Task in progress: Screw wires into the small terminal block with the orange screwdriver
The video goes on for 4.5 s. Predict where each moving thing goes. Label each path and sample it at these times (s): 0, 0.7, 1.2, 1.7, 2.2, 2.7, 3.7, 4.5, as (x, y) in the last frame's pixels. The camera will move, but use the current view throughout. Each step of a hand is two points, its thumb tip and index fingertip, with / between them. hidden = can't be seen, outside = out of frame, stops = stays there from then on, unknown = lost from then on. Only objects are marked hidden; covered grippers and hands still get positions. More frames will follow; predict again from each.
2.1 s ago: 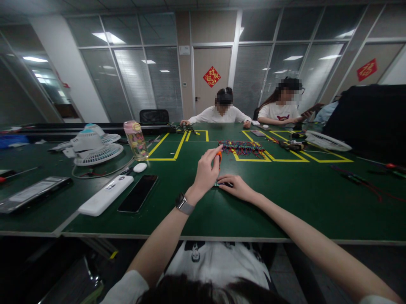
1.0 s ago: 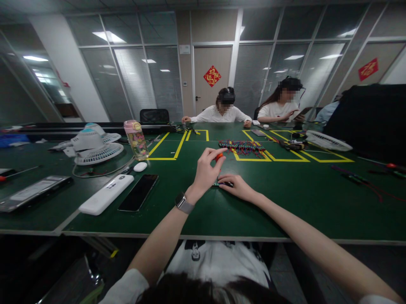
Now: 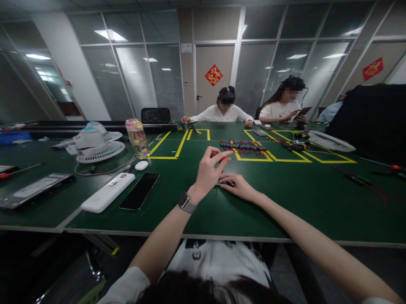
left hand: (229, 159)/(232, 152) (224, 156)/(230, 147) (223, 155)/(225, 147) (222, 154)/(224, 147) (215, 151)/(218, 144) (217, 152)/(222, 144) (219, 153)/(223, 147) (221, 154)/(225, 147)

